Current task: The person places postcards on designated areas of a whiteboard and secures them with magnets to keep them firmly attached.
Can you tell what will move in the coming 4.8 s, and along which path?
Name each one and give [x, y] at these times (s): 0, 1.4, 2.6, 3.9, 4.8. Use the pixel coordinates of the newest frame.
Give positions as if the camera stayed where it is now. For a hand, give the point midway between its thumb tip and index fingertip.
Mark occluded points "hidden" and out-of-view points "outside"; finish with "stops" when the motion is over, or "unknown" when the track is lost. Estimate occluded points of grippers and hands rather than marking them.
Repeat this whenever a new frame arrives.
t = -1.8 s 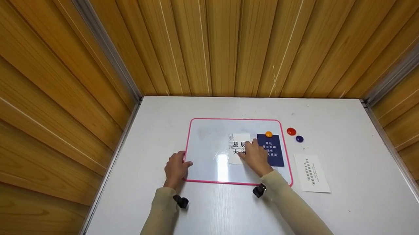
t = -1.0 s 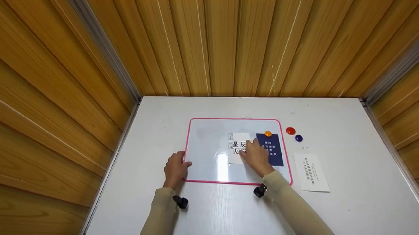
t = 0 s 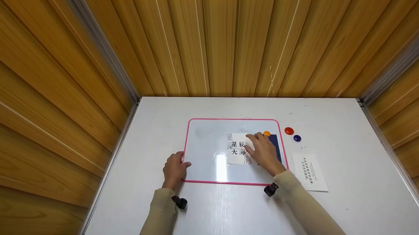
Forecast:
right hand: [249, 143] [286, 133] [299, 139] [299, 140] [297, 137]

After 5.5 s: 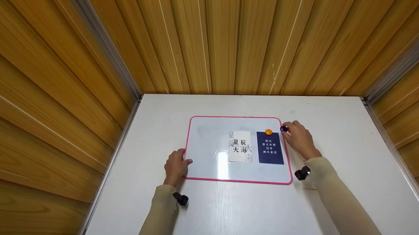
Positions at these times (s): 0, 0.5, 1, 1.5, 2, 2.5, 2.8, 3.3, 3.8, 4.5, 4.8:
blue round magnet: [284, 129] [273, 128] [264, 127] [256, 128] [250, 128] [244, 129] [242, 128] [240, 129] stops
right hand: [286, 131] [275, 130] [266, 130] [258, 131] [251, 131] [246, 131] [245, 130] [241, 131] stops

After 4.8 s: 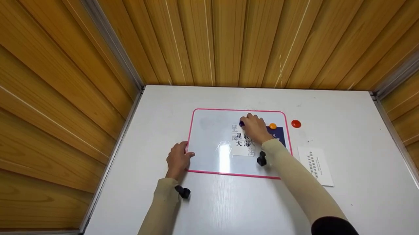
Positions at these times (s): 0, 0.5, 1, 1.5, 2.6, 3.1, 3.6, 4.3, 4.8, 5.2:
right hand: [244, 125] [245, 125] [254, 124] [271, 129] [306, 145] [317, 155] [320, 161] [319, 160] [325, 160] [326, 160]

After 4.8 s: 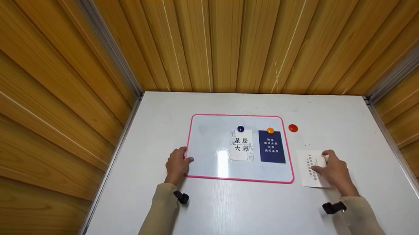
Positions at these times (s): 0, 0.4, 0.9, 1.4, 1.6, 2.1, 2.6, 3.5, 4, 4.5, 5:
white postcard with small vertical text: [315, 168] [315, 168] [315, 167] [315, 163] [316, 160] [313, 155] [307, 152] [293, 147] [280, 145] [274, 145] [268, 145]
right hand: [322, 163] [324, 163] [324, 162] [328, 155] [328, 152] [325, 147] [319, 143] [305, 137] [292, 136] [285, 136] [278, 136]

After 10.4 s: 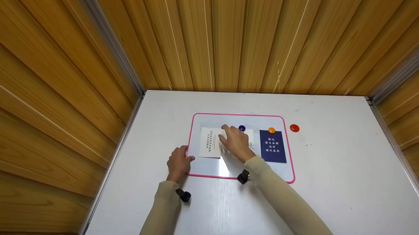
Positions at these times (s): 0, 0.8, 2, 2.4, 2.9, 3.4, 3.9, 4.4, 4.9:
right hand: [224, 133] [257, 125] [295, 126] [296, 130] [296, 131] [296, 131] [296, 131] [296, 131] [293, 125]

